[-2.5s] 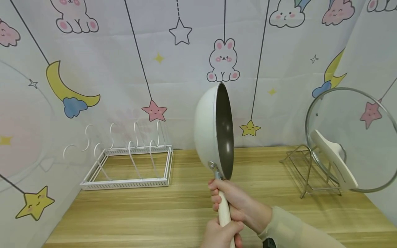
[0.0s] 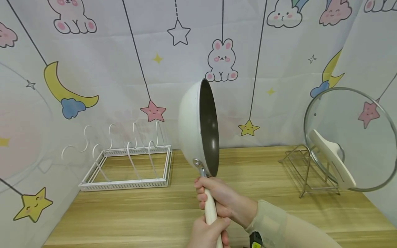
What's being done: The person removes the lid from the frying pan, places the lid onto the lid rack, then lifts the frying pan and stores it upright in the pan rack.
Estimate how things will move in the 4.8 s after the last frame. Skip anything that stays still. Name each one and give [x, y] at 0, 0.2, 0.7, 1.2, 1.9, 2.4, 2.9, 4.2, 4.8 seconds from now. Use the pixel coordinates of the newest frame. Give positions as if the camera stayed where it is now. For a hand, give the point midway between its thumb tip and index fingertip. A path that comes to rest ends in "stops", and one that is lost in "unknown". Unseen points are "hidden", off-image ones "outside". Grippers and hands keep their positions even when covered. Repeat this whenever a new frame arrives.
white frying pan: [200, 136] [198, 136] [195, 133] [192, 131] [190, 129] [188, 129] [185, 128] [180, 126] [177, 123]
left hand: [225, 217] [223, 217] [220, 216] [216, 214] [212, 214] [208, 214] [205, 213] [196, 215] [194, 215]
right hand: [192, 184] [190, 184] [187, 182] [184, 179] [180, 178] [177, 178] [175, 177] [169, 178] [166, 177]

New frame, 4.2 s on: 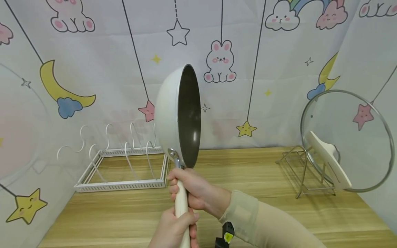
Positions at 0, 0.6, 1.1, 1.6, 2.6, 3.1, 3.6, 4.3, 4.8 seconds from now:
white frying pan: [179, 126] [175, 124] [173, 122] [173, 120] [167, 117] [164, 115] [159, 113] [152, 111] [148, 109]
left hand: [195, 216] [192, 216] [190, 215] [189, 214] [185, 212] [181, 212] [178, 211] [171, 211] [168, 210]
right hand: [168, 179] [164, 177] [161, 176] [161, 174] [157, 174] [154, 173] [149, 173] [141, 172] [137, 172]

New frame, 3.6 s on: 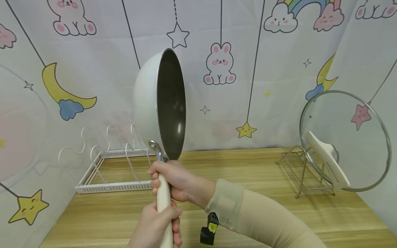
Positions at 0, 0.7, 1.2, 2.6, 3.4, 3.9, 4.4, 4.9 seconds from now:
white frying pan: [160, 114] [153, 112] [149, 110] [143, 108] [138, 108] [135, 106] [131, 105] [127, 104]
left hand: [178, 211] [172, 210] [168, 209] [163, 207] [160, 205] [158, 206] [156, 205] [154, 205]
right hand: [150, 173] [142, 172] [138, 172] [133, 171] [129, 171] [126, 171] [123, 171] [121, 172]

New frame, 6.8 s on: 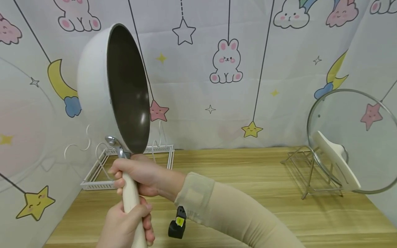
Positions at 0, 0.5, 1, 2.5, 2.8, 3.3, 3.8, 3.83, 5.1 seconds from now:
white frying pan: [116, 101] [114, 102] [111, 103] [101, 103] [99, 101] [96, 102] [98, 106] [98, 107] [104, 115]
left hand: [149, 204] [146, 204] [144, 204] [136, 202] [136, 201] [134, 203] [133, 203] [133, 203] [135, 206]
right hand: [114, 173] [112, 174] [109, 174] [100, 173] [99, 173] [97, 175] [97, 175] [97, 175] [101, 178]

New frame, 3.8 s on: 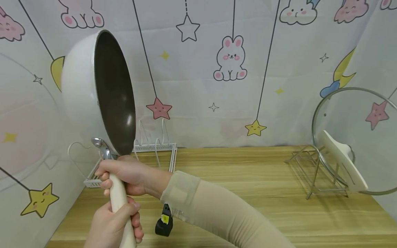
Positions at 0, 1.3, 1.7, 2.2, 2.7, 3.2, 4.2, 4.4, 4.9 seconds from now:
white frying pan: [101, 105] [107, 113] [110, 116] [111, 118] [112, 120] [114, 122] [118, 127] stops
left hand: [137, 202] [138, 205] [139, 205] [139, 207] [139, 209] [140, 208] stops
right hand: [101, 174] [104, 176] [106, 177] [107, 177] [107, 178] [108, 177] [111, 178] stops

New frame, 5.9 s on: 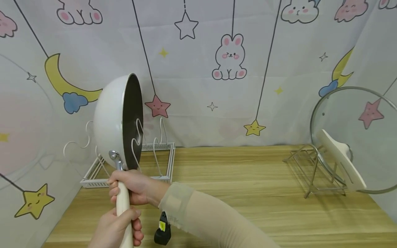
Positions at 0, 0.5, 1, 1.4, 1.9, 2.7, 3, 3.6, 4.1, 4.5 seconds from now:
white frying pan: [118, 132] [120, 133] [122, 135] [123, 136] [123, 138] [125, 140] [126, 141] [121, 142] stops
right hand: [110, 182] [112, 181] [112, 183] [113, 183] [114, 184] [114, 185] [115, 185] [110, 190] [109, 186] [115, 190]

